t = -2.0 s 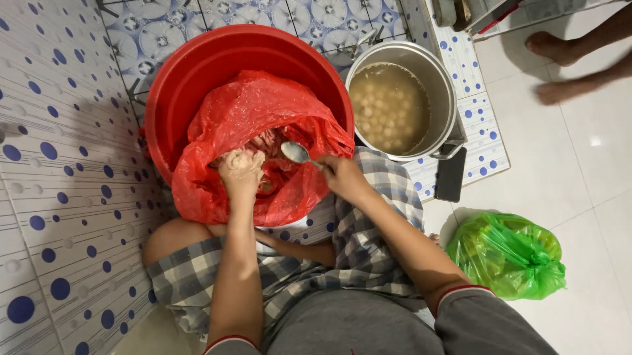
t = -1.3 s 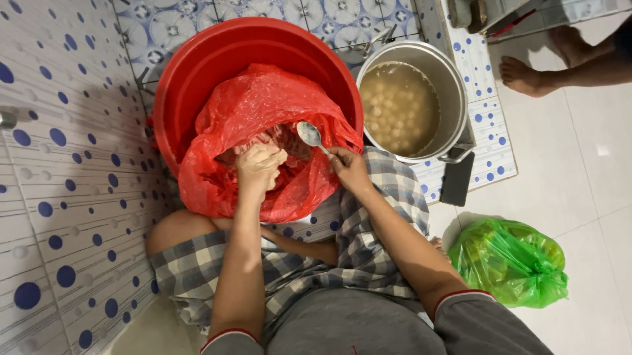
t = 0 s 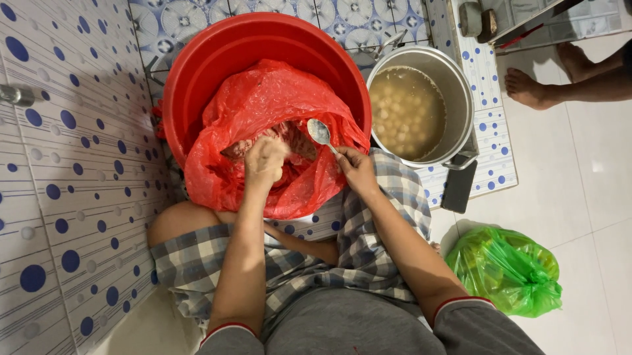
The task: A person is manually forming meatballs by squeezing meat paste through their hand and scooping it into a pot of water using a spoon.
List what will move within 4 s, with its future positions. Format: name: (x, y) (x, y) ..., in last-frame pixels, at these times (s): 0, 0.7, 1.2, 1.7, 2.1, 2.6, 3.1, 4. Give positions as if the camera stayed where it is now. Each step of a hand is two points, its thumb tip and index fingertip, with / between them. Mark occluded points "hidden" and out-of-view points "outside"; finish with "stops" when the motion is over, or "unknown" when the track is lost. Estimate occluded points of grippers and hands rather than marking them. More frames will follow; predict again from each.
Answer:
metal spoon: (325, 140) (325, 139) (311, 138) (284, 146) (294, 158) (389, 111) (390, 101) (305, 173)
pale meatball: hidden hidden hidden (266, 149) (281, 152) (383, 103) hidden hidden
left hand: (283, 140)/(275, 147) (284, 153)/(278, 148) (288, 148)/(281, 140) (281, 148)/(280, 152) (278, 154)/(280, 155) (284, 150)/(281, 154) (283, 144)/(279, 150) (290, 143)/(287, 139)
right hand: (338, 156)/(332, 151) (339, 155)/(333, 150) (332, 158)/(325, 149) (308, 169)/(300, 156) (315, 169)/(306, 166) (396, 128)/(394, 123) (398, 121)/(396, 115) (326, 182)/(319, 181)

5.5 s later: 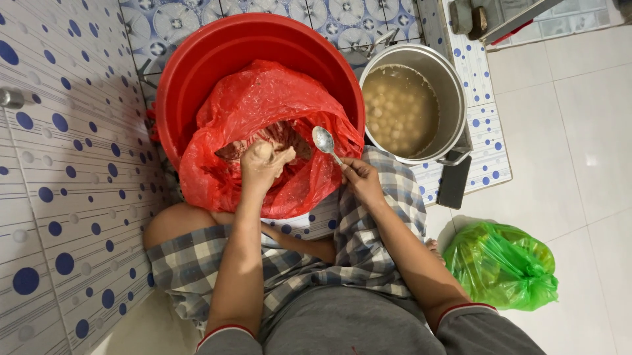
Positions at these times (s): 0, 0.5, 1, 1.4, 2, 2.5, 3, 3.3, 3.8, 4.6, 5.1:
metal spoon: (330, 149) (330, 149) (330, 148) (330, 149) (327, 147) (282, 144) (283, 158) (298, 159) (419, 132) (314, 176) (304, 178)
handful of meat paste: (264, 153) (265, 152) (264, 151) (263, 154) (266, 148) (264, 158) (261, 161) (267, 159) (269, 154) (273, 154) (279, 157)
pale meatball: hidden hidden hidden hidden hidden (264, 152) (270, 155) (288, 152) (412, 128) hidden hidden
left hand: (290, 152)/(279, 148) (283, 152)/(278, 147) (274, 141)/(275, 151) (278, 148)/(273, 149) (287, 143)/(278, 137) (279, 151)/(275, 154) (279, 157)/(280, 159) (278, 156)/(279, 158) (281, 153)/(281, 160) (292, 152)/(282, 149) (295, 152)/(295, 159)
right hand: (344, 165)/(339, 160) (344, 165)/(339, 159) (344, 165)/(339, 160) (343, 165)/(338, 160) (342, 166)/(338, 159) (309, 166)/(300, 156) (306, 174)/(295, 169) (322, 170)/(316, 164) (428, 150)/(424, 141) (333, 191)/(327, 184) (325, 186)/(318, 184)

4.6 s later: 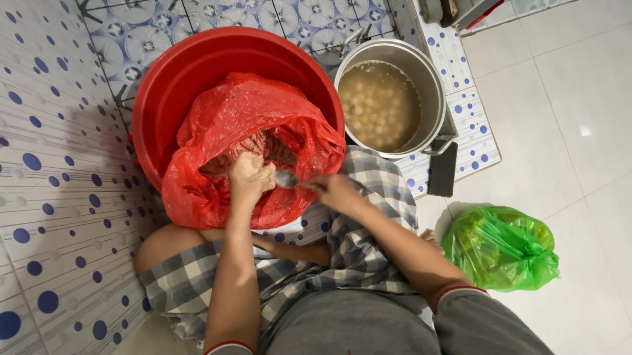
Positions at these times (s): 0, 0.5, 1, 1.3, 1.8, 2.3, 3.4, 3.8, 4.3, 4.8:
metal spoon: (294, 182) (284, 185) (315, 156) (322, 147) (321, 148) (319, 149) (319, 149) (319, 149) (286, 158) (251, 168)
handful of meat paste: (251, 166) (255, 168) (233, 171) (242, 167) (249, 168) (250, 169) (246, 168) (244, 169) (245, 167) (243, 175)
left hand: (269, 161)/(259, 160) (270, 162)/(271, 168) (247, 161)/(234, 166) (268, 159)/(249, 167) (265, 165)/(260, 163) (250, 159)/(255, 170) (266, 165)/(257, 156) (263, 164)/(253, 164) (265, 165)/(255, 157) (258, 166)/(257, 172)
right hand: (315, 195)/(308, 189) (305, 191)/(299, 190) (336, 173)/(329, 165) (338, 166)/(332, 159) (336, 165)/(330, 160) (334, 166)/(329, 160) (336, 166)/(330, 160) (335, 167)/(329, 160) (312, 176)/(303, 168) (282, 184)/(271, 175)

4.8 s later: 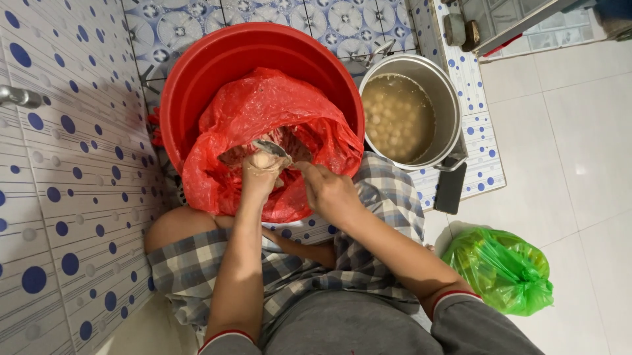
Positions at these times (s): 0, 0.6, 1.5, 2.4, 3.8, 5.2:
metal spoon: (280, 155) (296, 168) (405, 119) (290, 175) (287, 176) (328, 158)
pale meatball: (262, 159) (282, 161) hidden hidden hidden hidden
left hand: (280, 157)/(278, 163) (277, 164)/(279, 165) (284, 161)/(280, 168) (253, 141)/(249, 165) (252, 158)/(268, 162) (288, 156)/(287, 159)
right hand: (308, 174)/(298, 165) (320, 177)/(313, 172) (409, 139)/(408, 131) (307, 195)/(300, 185) (312, 191)/(302, 179) (345, 178)/(340, 169)

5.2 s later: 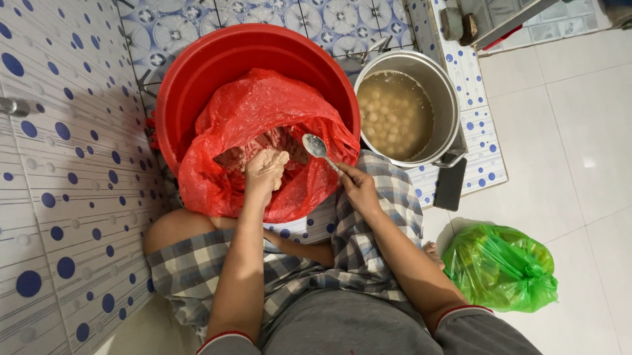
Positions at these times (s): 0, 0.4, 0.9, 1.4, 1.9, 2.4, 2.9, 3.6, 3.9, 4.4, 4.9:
metal spoon: (323, 155) (323, 156) (322, 155) (323, 156) (322, 156) (320, 157) (304, 158) (285, 167) (301, 169) (406, 120) (392, 112)
pale meatball: hidden hidden hidden hidden hidden hidden (269, 162) (271, 165) (288, 161) (399, 116) hidden
left hand: (283, 154)/(281, 157) (287, 162)/(280, 168) (279, 153)/(281, 157) (286, 162)/(277, 161) (289, 159)/(281, 150) (284, 152)/(278, 156) (289, 167)/(281, 155) (284, 171)/(283, 172) (280, 173)/(279, 175) (282, 171)/(279, 177) (288, 172)/(276, 176)
right hand: (341, 174)/(335, 166) (340, 174)/(334, 166) (340, 174)/(334, 165) (339, 175)/(334, 167) (338, 175)/(333, 166) (338, 175)/(332, 167) (325, 178)/(318, 169) (310, 187)/(300, 176) (325, 180)/(320, 175) (411, 138)/(410, 133) (398, 138)/(396, 125)

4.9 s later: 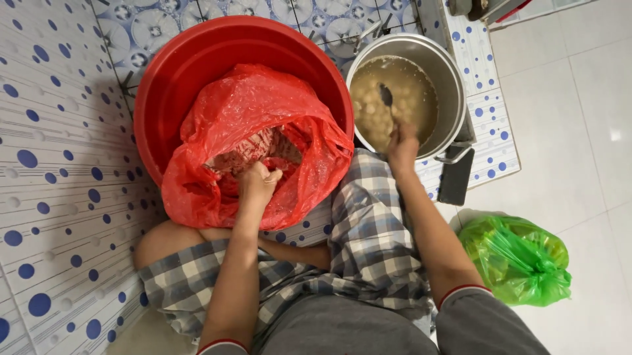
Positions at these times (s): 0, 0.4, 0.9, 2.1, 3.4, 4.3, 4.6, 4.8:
metal spoon: (389, 104) (390, 101) (389, 100) (396, 101) hidden hidden (296, 338) (309, 254)
handful of meat paste: (261, 173) hidden hidden hidden (242, 178) (244, 180) (242, 179) (237, 180)
left hand: (280, 174)/(269, 177) (264, 161)/(252, 150) (262, 151)/(254, 140) (266, 153)/(257, 136) (234, 162)/(248, 160) (218, 159)/(233, 153) (221, 160)/(235, 153) (196, 162)/(224, 156)
right hand: (396, 132)/(394, 117) (393, 123)/(392, 115) (391, 122)/(392, 114) (397, 126)/(398, 116) outside outside outside (329, 292)/(314, 279)

